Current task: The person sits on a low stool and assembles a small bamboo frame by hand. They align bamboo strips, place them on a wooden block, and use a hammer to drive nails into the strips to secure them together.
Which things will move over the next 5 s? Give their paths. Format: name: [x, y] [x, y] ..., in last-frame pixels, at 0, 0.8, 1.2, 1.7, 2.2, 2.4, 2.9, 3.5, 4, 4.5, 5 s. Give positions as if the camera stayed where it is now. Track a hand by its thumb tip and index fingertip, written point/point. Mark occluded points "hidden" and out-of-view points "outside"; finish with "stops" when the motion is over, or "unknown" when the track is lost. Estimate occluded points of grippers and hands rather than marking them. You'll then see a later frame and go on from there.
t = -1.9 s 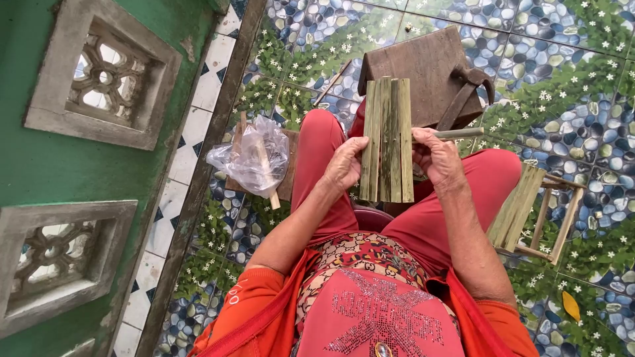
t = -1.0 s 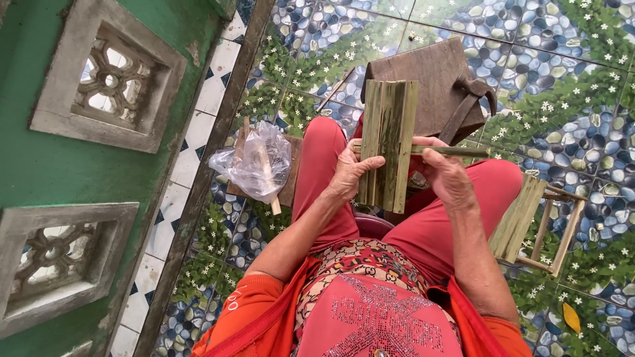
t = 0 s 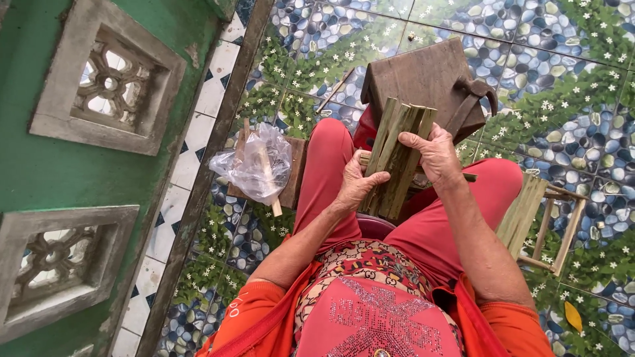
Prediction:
bamboo slat panel with crosspiece: [396, 160] [398, 163] [400, 164] [397, 165] [399, 168] [402, 168] [405, 168] [405, 167] [410, 150] [408, 151] [409, 141]
left hand: [391, 172]/[377, 157] [392, 182]/[374, 149] [394, 181]/[380, 160] [395, 187]/[388, 180] [399, 184]/[393, 181] [390, 183]/[387, 184] [394, 185]/[392, 186] [400, 187]/[397, 183] [385, 176]/[384, 172] [387, 178]/[385, 174] [395, 169]/[392, 164]
right hand: [399, 135]/[408, 124] [399, 133]/[410, 127] [402, 132]/[414, 127] [396, 134]/[409, 130] [400, 135]/[410, 132] [406, 136]/[416, 132] [401, 139]/[418, 133] [405, 139]/[419, 130] [427, 110]/[429, 108] [432, 111]/[433, 109] [432, 98]/[433, 95]

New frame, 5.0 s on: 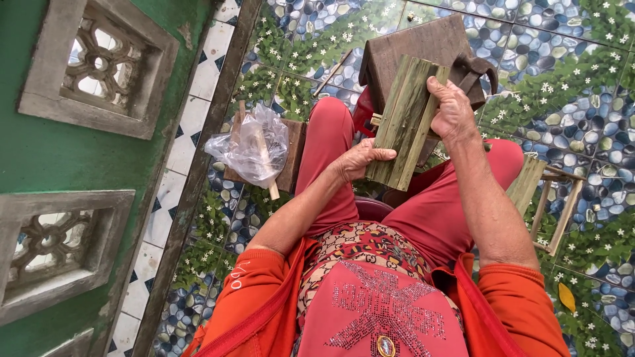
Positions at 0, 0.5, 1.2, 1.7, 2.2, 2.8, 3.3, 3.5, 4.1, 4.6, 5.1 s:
bamboo slat panel with crosspiece: [408, 122] [406, 120] [387, 105] [401, 101] [415, 91] [412, 78] [410, 76] [411, 76] [412, 75] [415, 81] [410, 83]
claw hammer: [468, 81] [468, 81] [468, 81] [468, 81] [468, 81] [468, 81] [468, 81] [468, 81] [467, 94] [536, 118] [476, 97]
left hand: [393, 152]/[390, 147] [396, 154]/[392, 150] [389, 134]/[386, 130] [407, 119]/[404, 116] [416, 106]/[419, 105] [405, 106]/[405, 97] [399, 106]/[399, 99] [397, 104]/[399, 104] [398, 103]/[400, 102] [400, 108]/[403, 111] [394, 118]/[378, 117]
right hand: [431, 77]/[433, 75] [432, 78]/[433, 76] [422, 131]/[417, 131] [402, 141]/[404, 133] [412, 124]/[416, 116] [402, 112]/[410, 104] [398, 109]/[404, 105] [401, 117]/[404, 114] [431, 135]/[440, 135] [479, 146]/[501, 140] [442, 145]/[450, 144]

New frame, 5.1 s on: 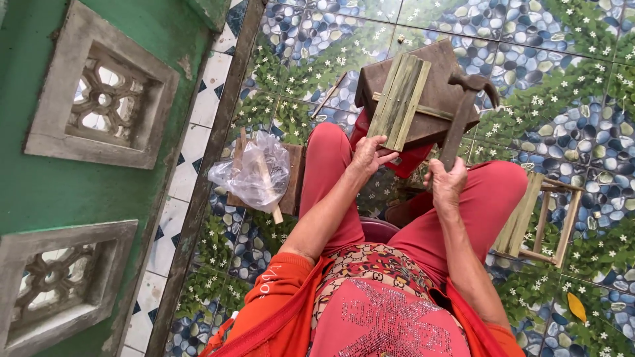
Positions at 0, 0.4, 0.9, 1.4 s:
claw hammer: [461, 116] [444, 110] [441, 105] [441, 110]
left hand: [386, 136]/[371, 135] [382, 138]/[377, 137] [383, 139]/[377, 137] [377, 154]/[361, 126]
right hand: [434, 161]/[441, 161] [417, 149]/[424, 148] [416, 140]/[426, 142] [496, 143]/[505, 134]

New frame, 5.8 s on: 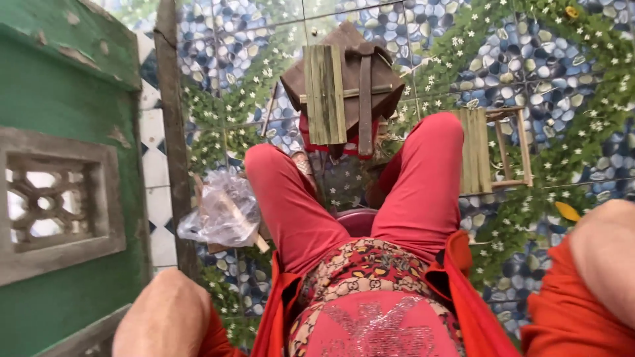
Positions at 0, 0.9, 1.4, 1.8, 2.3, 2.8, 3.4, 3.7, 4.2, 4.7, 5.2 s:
claw hammer: [365, 89] [365, 89] [365, 89] [365, 89] [365, 89] [365, 89] [365, 89] [365, 89] [363, 85] [418, 41] [397, 72]
single bamboo strip: hidden hidden hidden [482, 148] [496, 140] [404, 74] [339, 96] [319, 91] [319, 99] [344, 94] [351, 87]

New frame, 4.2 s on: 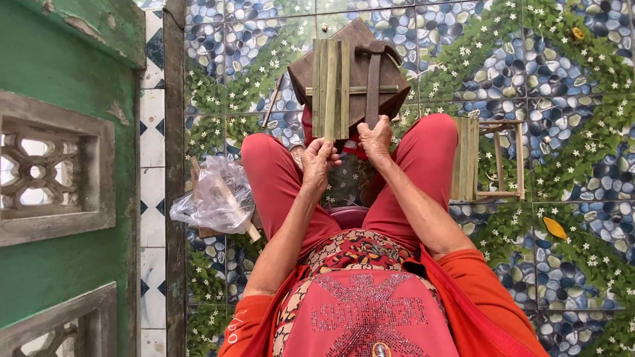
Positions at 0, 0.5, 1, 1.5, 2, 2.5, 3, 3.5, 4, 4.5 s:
claw hammer: [374, 83] [435, 43] [410, 72] [409, 80] [401, 95] [399, 96] [394, 87] [396, 87] [403, 90] [402, 92]
single bamboo strip: [330, 92] [355, 90] [362, 83] [359, 87] stops
left hand: [328, 141]/[332, 140] [352, 140]/[355, 138] [365, 127]/[368, 126] [363, 128]/[364, 128] [365, 142]/[363, 134] [362, 143]/[363, 136] [359, 145]/[360, 143] [366, 137]/[361, 138] stops
right hand: [364, 125]/[371, 119] [385, 102]/[393, 100] [384, 125]/[393, 126] [385, 130]/[394, 131] [380, 138]/[390, 139] [380, 139]/[390, 140] [378, 122]/[387, 123] [379, 118]/[389, 120] [386, 123]/[394, 125] [386, 125]/[395, 127]

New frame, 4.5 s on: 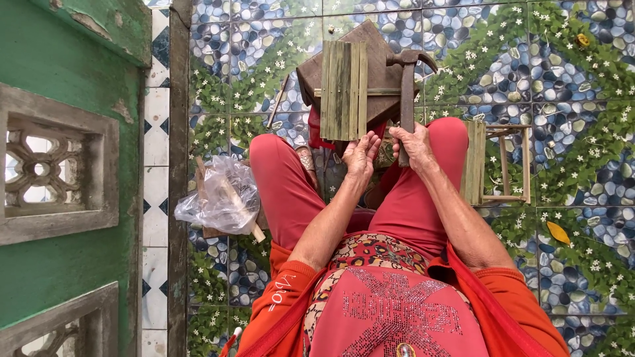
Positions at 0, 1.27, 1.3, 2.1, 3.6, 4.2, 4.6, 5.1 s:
claw hammer: [407, 95] [399, 98] [398, 98] [393, 109] [394, 109] [392, 109] [394, 104] [392, 62]
left hand: [367, 135]/[364, 136] [358, 132]/[359, 136] [358, 132]/[359, 136] [358, 131]/[360, 135] [362, 134]/[360, 136] [352, 138]/[357, 138] [356, 134]/[357, 137] [357, 134]/[357, 138]
right hand: [389, 128]/[398, 130] [385, 134]/[394, 134] [384, 135]/[394, 135] [379, 145]/[389, 144] [380, 146]/[390, 146] [379, 146]/[390, 147] [381, 141]/[390, 141] [380, 96]/[389, 97]

